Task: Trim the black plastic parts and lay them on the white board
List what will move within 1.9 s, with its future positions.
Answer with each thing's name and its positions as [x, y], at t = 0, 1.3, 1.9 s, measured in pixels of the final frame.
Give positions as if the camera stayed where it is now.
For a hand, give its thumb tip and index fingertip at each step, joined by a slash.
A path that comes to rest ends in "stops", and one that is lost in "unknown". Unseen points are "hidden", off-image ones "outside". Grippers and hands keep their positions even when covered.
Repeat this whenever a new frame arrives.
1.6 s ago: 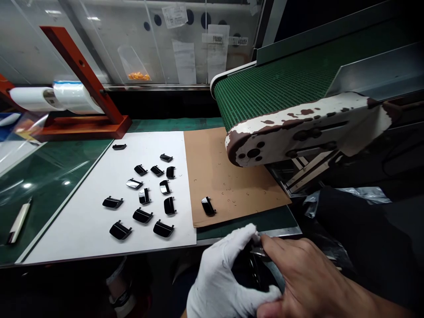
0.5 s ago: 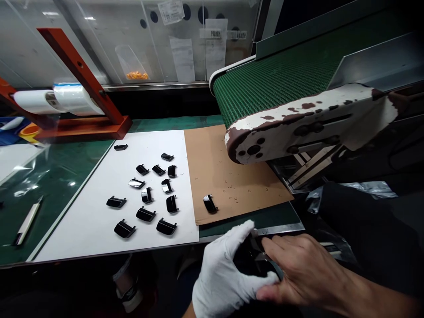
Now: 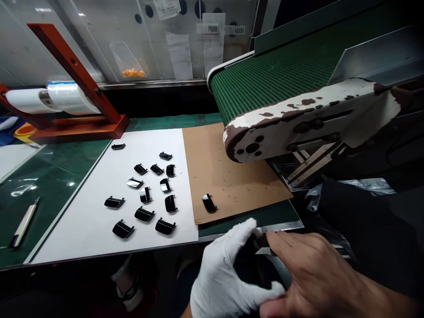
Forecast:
trimming knife with cream handle: [266, 252] [267, 256] [270, 268]
left hand: [283, 291]/[253, 221] [281, 284]/[254, 219] [279, 284]/[256, 223]
right hand: outside/[268, 258] [261, 311]/[273, 262] [267, 308]/[277, 270]

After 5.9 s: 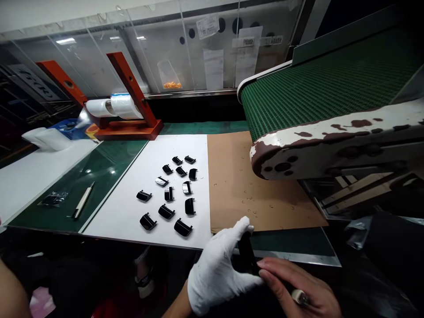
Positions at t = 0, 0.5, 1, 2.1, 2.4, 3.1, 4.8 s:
trimming knife with cream handle: hidden [281, 259] [275, 265] [268, 264] [268, 264] [273, 279] hidden
glossy black plastic part: [246, 252] [249, 258] [257, 269] [258, 272] [257, 269] [254, 262] [194, 139]
left hand: [266, 280]/[248, 218] [279, 300]/[252, 222] outside/[259, 229] outside/[263, 234] outside/[259, 231] [284, 305]/[259, 226] [203, 137]/[201, 133]

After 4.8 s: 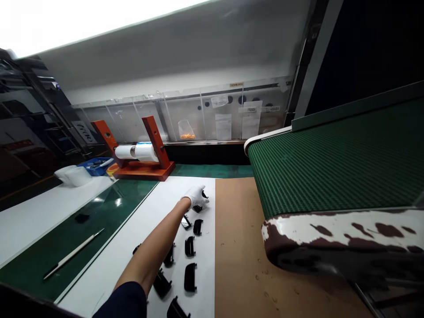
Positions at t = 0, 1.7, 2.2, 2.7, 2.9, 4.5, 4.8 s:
glossy black plastic part: [204, 193] hidden hidden [208, 203] stops

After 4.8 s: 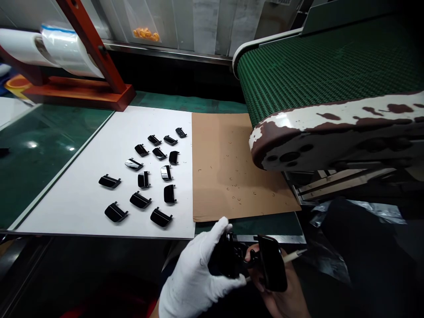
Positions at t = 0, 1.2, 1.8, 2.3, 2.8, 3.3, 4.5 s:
trimming knife with cream handle: [288, 258] [285, 269] [264, 282] [248, 293] [246, 295] [307, 286] [296, 277]
glossy black plastic part: [224, 255] [224, 255] [244, 260] [250, 259] [249, 253] [229, 257] [228, 264]
black plastic part with sprue: [272, 262] [262, 268] [276, 247] [281, 247] [278, 244] [273, 280] [266, 268]
left hand: [245, 279]/[226, 217] [244, 279]/[227, 220] [252, 279]/[233, 227] [257, 285]/[234, 227] [257, 285]/[233, 223] [248, 287]/[233, 219] [251, 298]/[237, 228]
right hand: [259, 268]/[253, 252] [253, 268]/[252, 257] [259, 257]/[257, 258] [263, 255]/[259, 256] [265, 254]/[259, 255] [264, 275]/[259, 270] [261, 272]/[254, 268]

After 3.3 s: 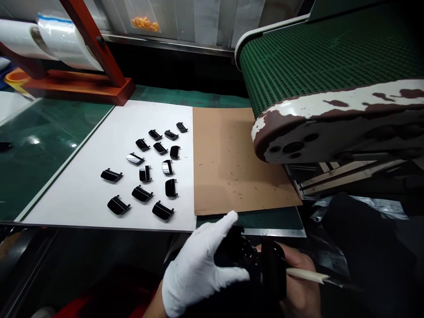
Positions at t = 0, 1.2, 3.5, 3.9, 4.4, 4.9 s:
trimming knife with cream handle: [306, 276] [295, 267] hidden [314, 271] [370, 307] [343, 252]
glossy black plastic part: [229, 248] [228, 255] [259, 289] [253, 276] [232, 272] [243, 257]
black plastic part with sprue: [273, 269] [266, 259] [281, 273] [294, 275] [323, 282] hidden
left hand: [248, 277]/[234, 212] [250, 287]/[237, 221] [276, 307]/[264, 251] [274, 297]/[267, 261] [236, 286]/[238, 254] [267, 281]/[256, 229]
right hand: [264, 265]/[259, 260] [261, 262]/[254, 259] [267, 273]/[245, 277] [282, 277]/[271, 274] [330, 282]/[334, 283] [324, 252]/[309, 250]

